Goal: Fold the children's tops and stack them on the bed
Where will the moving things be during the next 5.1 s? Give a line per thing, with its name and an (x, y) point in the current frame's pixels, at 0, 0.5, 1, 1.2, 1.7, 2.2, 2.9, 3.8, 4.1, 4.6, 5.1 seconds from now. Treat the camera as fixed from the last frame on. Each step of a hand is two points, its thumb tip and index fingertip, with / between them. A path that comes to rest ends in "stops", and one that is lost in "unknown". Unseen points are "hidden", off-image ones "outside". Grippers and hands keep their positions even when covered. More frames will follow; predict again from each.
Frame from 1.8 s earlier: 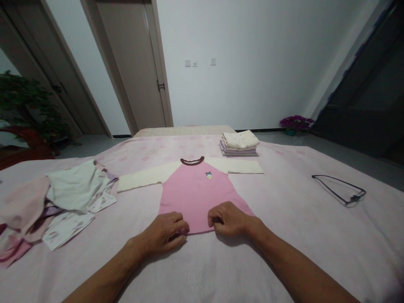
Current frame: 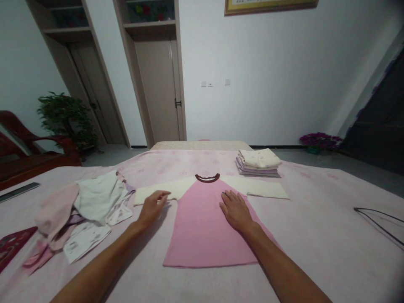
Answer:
pink top with cream sleeves: (210, 215) (209, 215) (209, 217) (209, 217) (216, 221) (212, 217) (224, 217) (226, 213) stops
left hand: (165, 197)/(169, 195) (140, 192)/(138, 192) (143, 191)/(141, 190) (155, 182)/(154, 179) (198, 207)/(196, 198) (174, 241)/(169, 243) (203, 235)/(205, 233) (197, 186)/(194, 177) (191, 187)/(194, 179) (192, 186)/(194, 180) (194, 183)/(193, 179)
right hand: (222, 204)/(221, 195) (223, 207)/(216, 200) (222, 208)/(217, 203) (219, 206)/(214, 203) (197, 203)/(198, 207) (203, 185)/(199, 186) (220, 160)/(219, 161) (201, 221)/(199, 222) (203, 222)/(206, 224) (205, 225)/(204, 228) (202, 225)/(199, 223)

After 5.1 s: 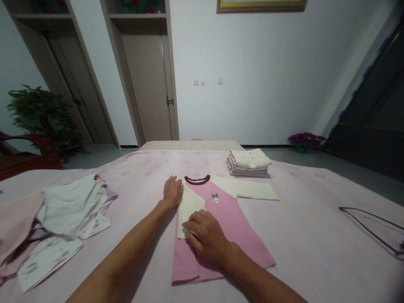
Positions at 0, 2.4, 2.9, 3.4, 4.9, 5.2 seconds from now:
pink top with cream sleeves: (213, 217) (214, 226) (209, 227) (204, 229) (204, 218) (204, 219)
right hand: (187, 234)/(185, 231) (248, 226)/(248, 218) (238, 237)/(227, 225) (225, 244)/(223, 240) (214, 186)/(210, 180) (215, 186)/(212, 181)

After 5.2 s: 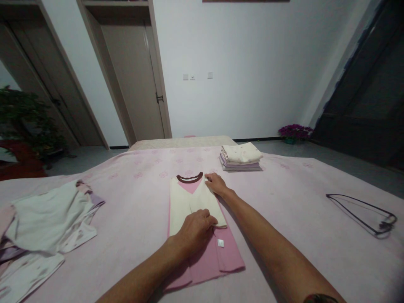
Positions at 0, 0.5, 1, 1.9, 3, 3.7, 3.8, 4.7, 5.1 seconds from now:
left hand: (210, 227)/(217, 227) (204, 211)/(207, 209) (200, 235)/(203, 215) (201, 269)/(209, 266) (194, 253)/(203, 251) (177, 189)/(173, 181) (177, 189)/(173, 181) (170, 221)/(176, 218) (164, 248)/(172, 244)
right hand: (208, 183)/(205, 178) (206, 192)/(205, 183) (209, 219)/(206, 203) (229, 243)/(213, 244) (216, 233)/(213, 237) (216, 231)/(212, 235) (216, 230)/(213, 235) (226, 223)/(219, 223) (228, 226)/(218, 224)

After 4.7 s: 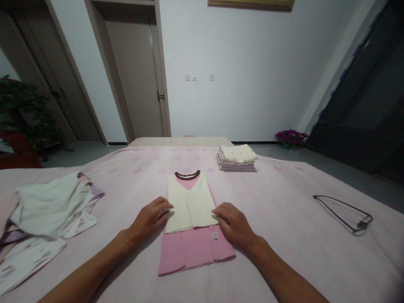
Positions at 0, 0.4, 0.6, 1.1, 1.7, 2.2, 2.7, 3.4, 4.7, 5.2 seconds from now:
pink top with cream sleeves: (193, 216) (193, 216) (192, 216) (191, 216) (191, 215) (188, 205) (187, 203) (187, 203) (187, 202) (187, 214)
left hand: (168, 212)/(174, 210) (162, 236)/(169, 232) (163, 235)/(170, 234) (165, 236)/(172, 237) (168, 235)/(173, 236) (166, 212)/(166, 217) (171, 201)/(166, 205) (171, 204)/(174, 197) (162, 220)/(172, 211) (158, 238)/(168, 224)
right hand: (219, 216)/(213, 216) (222, 219)/(212, 217) (220, 220)/(212, 220) (217, 223)/(208, 216) (216, 226)/(207, 219) (211, 203)/(205, 205) (209, 196)/(206, 195) (205, 203)/(201, 193) (217, 210)/(206, 201) (217, 223)/(206, 212)

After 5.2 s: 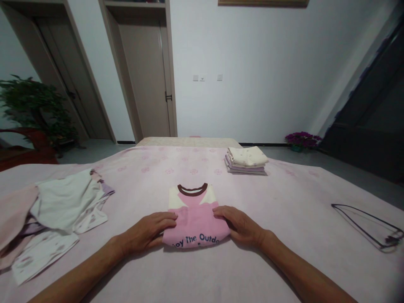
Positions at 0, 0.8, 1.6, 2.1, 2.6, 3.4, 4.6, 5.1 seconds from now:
pink top with cream sleeves: (195, 217) (195, 217) (192, 200) (193, 201) (190, 202) (193, 201) (194, 209) (194, 209)
left hand: (166, 240)/(176, 227) (168, 224)/(180, 220) (174, 202)/(170, 192) (173, 198)/(171, 184) (178, 200)/(174, 191) (175, 198)/(171, 196) (174, 201)/(167, 208) (169, 197)/(167, 197)
right hand: (226, 228)/(215, 216) (218, 219)/(210, 211) (212, 195)/(210, 192) (215, 193)/(213, 184) (202, 197)/(207, 187) (213, 200)/(212, 198) (217, 203)/(221, 210) (222, 200)/(222, 201)

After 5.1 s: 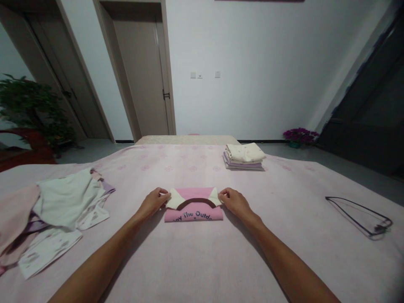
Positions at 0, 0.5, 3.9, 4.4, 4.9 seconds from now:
pink top with cream sleeves: (194, 205) (196, 204) (248, 147) stops
left hand: (170, 194)/(167, 194) (183, 205)/(186, 190) unknown
right hand: (220, 195)/(221, 196) (212, 199)/(209, 187) (234, 153)/(234, 146) (230, 154)/(227, 150) (227, 169)/(222, 164)

